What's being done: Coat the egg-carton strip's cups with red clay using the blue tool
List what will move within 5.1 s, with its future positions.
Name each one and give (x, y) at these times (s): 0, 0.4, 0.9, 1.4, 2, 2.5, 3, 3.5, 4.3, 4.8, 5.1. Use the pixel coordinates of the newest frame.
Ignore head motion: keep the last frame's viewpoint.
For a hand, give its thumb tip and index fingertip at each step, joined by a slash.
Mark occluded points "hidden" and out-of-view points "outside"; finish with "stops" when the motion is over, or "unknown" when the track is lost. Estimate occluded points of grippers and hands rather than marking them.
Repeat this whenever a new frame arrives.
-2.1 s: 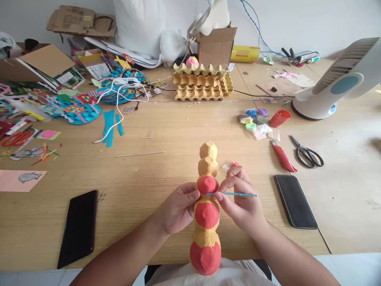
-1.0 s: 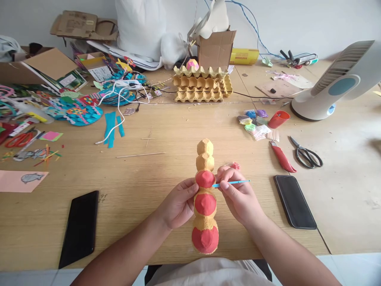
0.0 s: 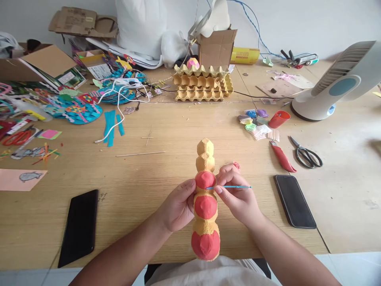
thin blue sculpting tool: (228, 188) (229, 188) (230, 190) (229, 191) (229, 193) (228, 190) (232, 188) (231, 195) (233, 197) (231, 198) (234, 191)
left hand: (196, 179)/(209, 179) (196, 179)/(210, 180) (196, 179)/(207, 183) (197, 181)/(207, 183) (197, 181)/(205, 186) (196, 179)/(207, 183) (194, 179)/(204, 183) (195, 182)/(205, 185) stops
right hand: (215, 185)/(219, 191) (215, 186)/(219, 191) (216, 189)/(219, 192) (213, 189)/(218, 192) (215, 190)/(219, 194) (215, 188)/(218, 193) (220, 186)/(222, 190) (216, 192)/(219, 196) (219, 193)/(221, 198) (218, 191)/(220, 197) (221, 189)/(225, 196)

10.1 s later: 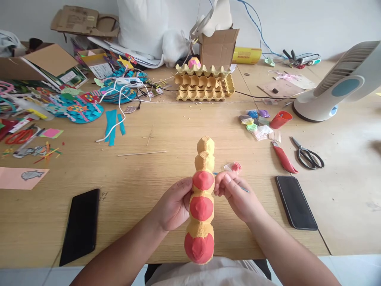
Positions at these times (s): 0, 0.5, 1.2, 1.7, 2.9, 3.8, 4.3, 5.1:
yellow egg-carton strip with red clay: (202, 197) (207, 198) (205, 199) (205, 200) (207, 202) (203, 199) (206, 190) (206, 190)
thin blue sculpting tool: (233, 182) (230, 192) (229, 193) (230, 195) (233, 196) (230, 191) (229, 188) (224, 192)
left hand: (193, 176)/(204, 186) (202, 190)/(205, 190) stops
right hand: (225, 176)/(217, 185) (214, 186)/(212, 191) (213, 187)/(210, 192) (213, 194)/(210, 192) (218, 189)/(213, 196) (217, 176)/(210, 181) (215, 184)/(212, 187) (209, 192)/(207, 188)

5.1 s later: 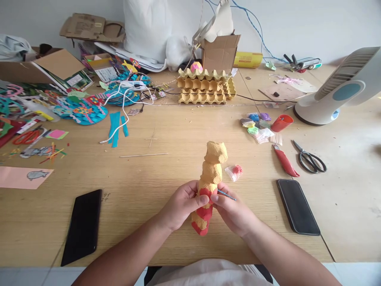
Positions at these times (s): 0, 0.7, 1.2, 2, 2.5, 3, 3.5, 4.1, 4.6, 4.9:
yellow egg-carton strip with red clay: (207, 192) (208, 197) (207, 197) (205, 199) (206, 199) (206, 201) (206, 201) (207, 199) stops
thin blue sculpting tool: (225, 195) hidden hidden hidden hidden (232, 197) (232, 197) hidden hidden hidden
left hand: (208, 196)/(211, 193) (208, 197)/(210, 196) (208, 197)/(212, 196) (202, 186)/(208, 193) (203, 191)/(206, 198) (204, 194)/(207, 199) (206, 194)/(205, 202) (207, 194)/(209, 195) (203, 185)/(211, 193) (205, 187)/(211, 195)
right hand: (209, 195)/(207, 190) (216, 184)/(210, 193) (215, 188)/(209, 193) (211, 189)/(207, 195) (212, 191)/(212, 199) (211, 192)/(212, 200) (210, 194)/(211, 201) (211, 190)/(209, 195) (211, 194)/(210, 193) (211, 193)/(210, 192)

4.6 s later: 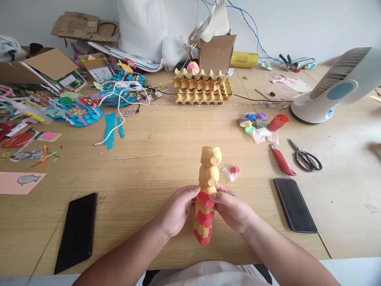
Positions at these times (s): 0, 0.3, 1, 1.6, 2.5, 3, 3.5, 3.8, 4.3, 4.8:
thin blue sculpting tool: hidden hidden hidden (230, 192) (234, 196) (233, 190) (240, 198) (230, 195) (225, 200) (226, 199)
left hand: (201, 186)/(209, 193) (203, 188)/(209, 196) (202, 187)/(209, 190) (200, 189)/(205, 187) (200, 189)/(203, 187) (192, 176)/(203, 183) stops
right hand: (210, 195)/(208, 194) (209, 194)/(208, 193) (214, 183)/(207, 189) (214, 186)/(213, 191) (216, 187)/(212, 193) (220, 179)/(210, 187) (225, 194)/(230, 194) (223, 197)/(222, 196) (216, 202)/(213, 203) (215, 199)/(213, 200)

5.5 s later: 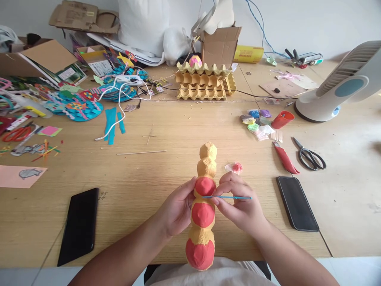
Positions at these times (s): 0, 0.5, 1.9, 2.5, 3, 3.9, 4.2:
thin blue sculpting tool: (227, 197) (226, 196) (230, 200) (231, 193) (232, 190) (233, 191) (244, 184)
left hand: (197, 177)/(207, 184) (196, 176)/(207, 186) (199, 180)/(209, 188) (200, 182)/(211, 192) (201, 183)/(208, 196) (201, 183)/(210, 195) (198, 179)/(202, 191)
right hand: (213, 197)/(214, 197) (214, 194)/(218, 199) (216, 196)/(223, 204) (219, 191)/(226, 198) (221, 189)/(229, 195) (220, 189)/(228, 196) (234, 181)/(238, 191)

